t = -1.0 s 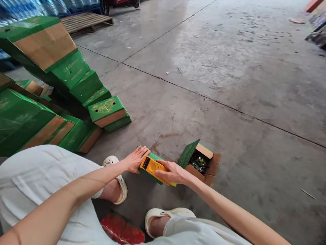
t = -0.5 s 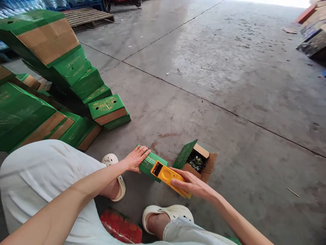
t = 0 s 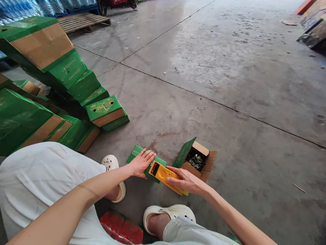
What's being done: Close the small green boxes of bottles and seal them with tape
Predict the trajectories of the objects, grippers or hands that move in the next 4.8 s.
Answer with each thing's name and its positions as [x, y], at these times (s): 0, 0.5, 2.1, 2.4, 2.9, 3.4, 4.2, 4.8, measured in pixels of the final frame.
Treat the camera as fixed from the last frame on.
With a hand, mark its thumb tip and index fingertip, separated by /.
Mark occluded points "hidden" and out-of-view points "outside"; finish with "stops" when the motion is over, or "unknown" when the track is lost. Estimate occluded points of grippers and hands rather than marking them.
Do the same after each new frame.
yellow tape dispenser: [167, 177] [173, 180] hidden [206, 214] [180, 196] [167, 186] [181, 194] [199, 191]
small green cardboard box: [147, 163] [147, 162] [143, 169] [143, 168] [142, 169] [141, 169] [143, 169] [145, 166]
left hand: [148, 178]/[156, 155] [148, 177]/[156, 156] [152, 187]/[165, 168] [152, 187]/[165, 168] [152, 188]/[166, 171] [153, 190]/[166, 174] [144, 183]/[156, 163] [145, 183]/[161, 169]
right hand: [167, 178]/[166, 167] [173, 181]/[170, 170] unknown

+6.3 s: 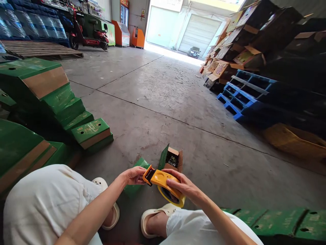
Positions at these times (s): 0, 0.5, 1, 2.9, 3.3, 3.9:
yellow tape dispenser: [165, 184] [162, 185] [161, 193] [155, 192] stops
left hand: [150, 172]/[150, 173] [148, 168]/[144, 170] [133, 163]/[131, 165] [131, 168]/[130, 163] [141, 172]/[139, 162] [134, 188]/[137, 171]
right hand: [166, 179]/[161, 173] [160, 183]/[164, 193] [157, 190]/[167, 199] [149, 190]/[159, 197] [148, 189]/[157, 196] [148, 188]/[156, 195]

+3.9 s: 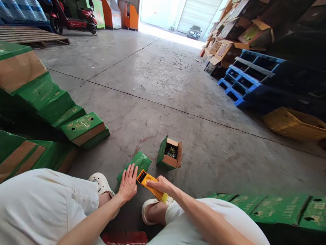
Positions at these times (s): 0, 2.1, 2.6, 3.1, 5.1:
yellow tape dispenser: [152, 186] hidden [135, 168] [136, 170] [127, 159]
small green cardboard box: [134, 170] [126, 159] [123, 155] [124, 156] [120, 146]
left hand: [134, 181]/[136, 165] [120, 160]/[118, 151] [121, 172]/[118, 162] [122, 174]/[118, 156] [116, 160]/[111, 142]

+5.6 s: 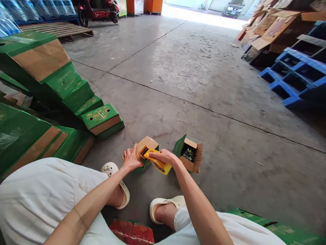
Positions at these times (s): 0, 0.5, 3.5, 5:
yellow tape dispenser: [155, 159] [155, 167] [161, 176] [205, 175]
small green cardboard box: [144, 152] [141, 154] [144, 159] [161, 182]
left hand: [141, 165]/[135, 145] [139, 164]/[137, 147] [147, 153]/[140, 150] [157, 184]/[156, 168]
right hand: [149, 155]/[155, 162] [150, 162]/[157, 172] [158, 168]/[159, 177] [204, 172]/[217, 192]

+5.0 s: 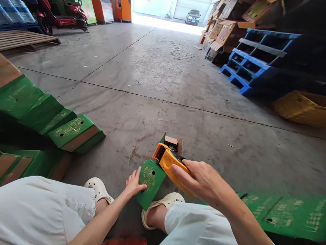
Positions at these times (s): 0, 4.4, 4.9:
yellow tape dispenser: [174, 167] hidden [170, 177]
small green cardboard box: [148, 183] [58, 126] [58, 126]
small green cardboard box: [172, 145] [143, 168] [143, 168]
left hand: [144, 186]/[142, 170] [132, 168]/[130, 159] [129, 168]/[128, 150]

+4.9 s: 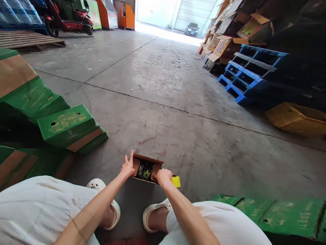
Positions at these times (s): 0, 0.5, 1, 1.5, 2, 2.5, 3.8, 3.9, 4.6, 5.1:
yellow tape dispenser: [172, 180] [172, 182] [178, 165] [159, 156] [162, 157] [160, 156] [159, 155] [159, 155] [171, 161] [169, 161]
left hand: [132, 170]/[131, 152] [138, 154]/[137, 157] [134, 169]/[130, 160] [133, 169]/[130, 159] [135, 184]/[139, 159] [140, 173]/[144, 158] [145, 172]/[146, 161] [145, 172]/[146, 161] [146, 173]/[147, 161] [148, 174]/[147, 163]
right hand: [157, 175]/[160, 175] [155, 176]/[162, 174] [167, 162]/[170, 164] [154, 162]/[153, 163] [152, 166]/[158, 159] [151, 166]/[157, 159] [152, 166]/[157, 159] [152, 166]/[156, 159] [165, 168]/[166, 163] [165, 168]/[165, 164]

